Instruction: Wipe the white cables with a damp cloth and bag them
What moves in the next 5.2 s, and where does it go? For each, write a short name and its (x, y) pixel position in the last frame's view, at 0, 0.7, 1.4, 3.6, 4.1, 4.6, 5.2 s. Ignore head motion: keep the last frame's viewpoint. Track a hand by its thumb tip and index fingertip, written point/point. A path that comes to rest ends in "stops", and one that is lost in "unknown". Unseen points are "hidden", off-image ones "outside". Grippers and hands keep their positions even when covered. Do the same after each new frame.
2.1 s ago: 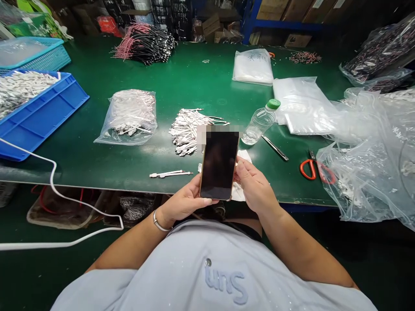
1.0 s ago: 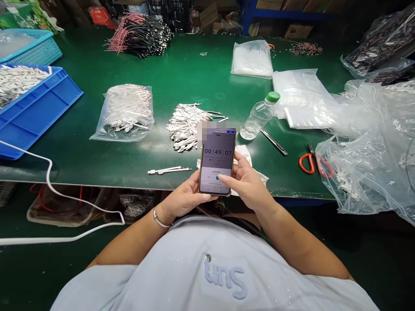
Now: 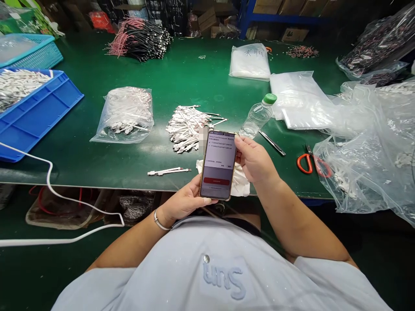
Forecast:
black smartphone: (218, 165) (218, 166) (218, 165) (301, 120) (297, 125) stops
right hand: (234, 137)/(228, 141) (230, 138)/(226, 135) (230, 162)/(225, 149) (294, 133)/(297, 126) (296, 133)/(298, 135) (230, 174)/(225, 173) (220, 176)/(216, 175)

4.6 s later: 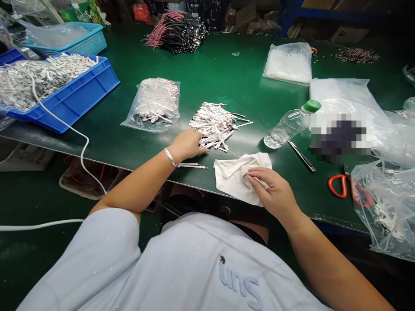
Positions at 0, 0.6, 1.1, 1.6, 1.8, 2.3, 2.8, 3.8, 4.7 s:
small bunch of white cables: hidden hidden (208, 135) (190, 129) (182, 126) (200, 132) (248, 138) (230, 162) (223, 174)
left hand: (205, 148)/(200, 143) (200, 139)/(201, 136) (203, 131)/(197, 136) unknown
right hand: (250, 179)/(245, 177) (239, 179)/(234, 177) (222, 150)/(221, 147) (211, 137)/(215, 121) (210, 133)/(214, 117) (195, 139)/(198, 133) (240, 141)/(234, 135) (234, 174)/(223, 180) (225, 177)/(214, 192)

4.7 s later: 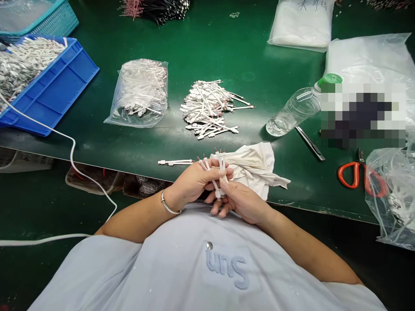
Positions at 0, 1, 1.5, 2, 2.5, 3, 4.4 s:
small bunch of white cables: (217, 175) (219, 174) (215, 173) (215, 175) (216, 175) (217, 176) (223, 188)
left hand: (230, 171)/(229, 171) (226, 167)/(232, 163) (219, 162)/(228, 159) (216, 161)/(224, 157) (216, 161)/(226, 155) (217, 162)/(228, 157) (228, 187)/(234, 175)
right hand: (219, 178)/(208, 193) (218, 190)/(210, 195) (226, 187)/(220, 193) (225, 188)/(227, 197) (226, 190)/(227, 195) (225, 194)/(222, 199) (220, 208)/(210, 200)

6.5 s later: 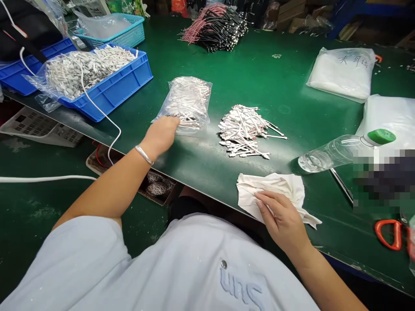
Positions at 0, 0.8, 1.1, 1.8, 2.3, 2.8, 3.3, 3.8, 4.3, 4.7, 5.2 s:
thicker bunch of white cables: hidden (250, 141) (252, 139) (256, 122) (255, 167) (248, 164) (242, 193) (234, 198) (233, 196) (230, 199) (227, 190)
left hand: (172, 130)/(179, 133) (241, 147)/(241, 145) (240, 143)/(241, 140) (258, 131)/(245, 137) (265, 171)/(265, 173) (260, 168)/(256, 167) (268, 179)/(265, 182) (239, 196)/(241, 196) (236, 190)/(234, 189) (240, 191)/(243, 193) (234, 179)/(235, 176)
right hand: (258, 204)/(251, 195) (266, 205)/(258, 198) (265, 205)/(257, 199) (284, 201)/(282, 187) (262, 172)/(257, 155) (257, 175)/(257, 157) (244, 204)/(223, 208) (230, 211)/(220, 215) (228, 206)/(221, 207) (225, 213)/(218, 216) (234, 208)/(231, 207)

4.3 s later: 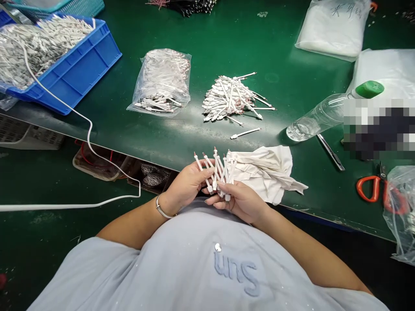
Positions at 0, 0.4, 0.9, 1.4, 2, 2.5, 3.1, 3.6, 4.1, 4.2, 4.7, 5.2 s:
thicker bunch of white cables: (219, 174) (216, 177) (213, 169) (211, 167) (211, 167) (216, 177) (212, 176) (210, 179) stops
left hand: (220, 167)/(220, 167) (224, 168)/(229, 169) (218, 157)/(219, 154) (211, 154)/(215, 151) (209, 154)/(215, 150) (222, 189)/(236, 183) (207, 200)/(213, 182) (203, 182)/(207, 189) (204, 182)/(206, 190) (204, 182)/(206, 191) (208, 186)/(207, 189) (213, 186)/(214, 191)
right hand: (215, 184)/(208, 186) (211, 191)/(206, 195) (220, 185)/(219, 185) (225, 176)/(227, 186) (220, 183)/(222, 176) (229, 176)/(201, 190) (202, 190)/(197, 186) (204, 187)/(195, 192) (207, 187)/(197, 193) (207, 187)/(197, 193) (205, 195)/(198, 193) (205, 197)/(200, 194)

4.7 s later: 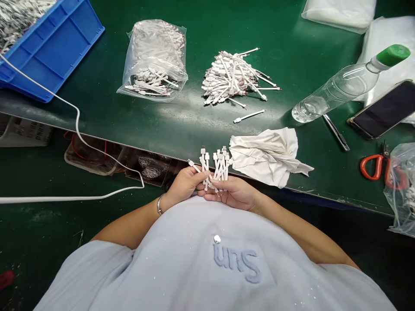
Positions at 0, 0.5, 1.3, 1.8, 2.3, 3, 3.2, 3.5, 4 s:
left hand: (213, 172)/(211, 176) (218, 172)/(219, 177) (223, 177)/(221, 179) (215, 170)/(216, 180) (226, 177)/(219, 184) (230, 176)/(227, 177) (230, 177)/(227, 175) (229, 177)/(227, 175) (227, 179)/(228, 178)
right hand: (209, 182)/(202, 180) (210, 183)/(204, 181) (213, 187)/(203, 184) (214, 186)/(203, 184) (210, 190)/(203, 187) (229, 168)/(226, 162) (223, 164)/(220, 153) (226, 165)/(227, 161) (225, 189)/(229, 200)

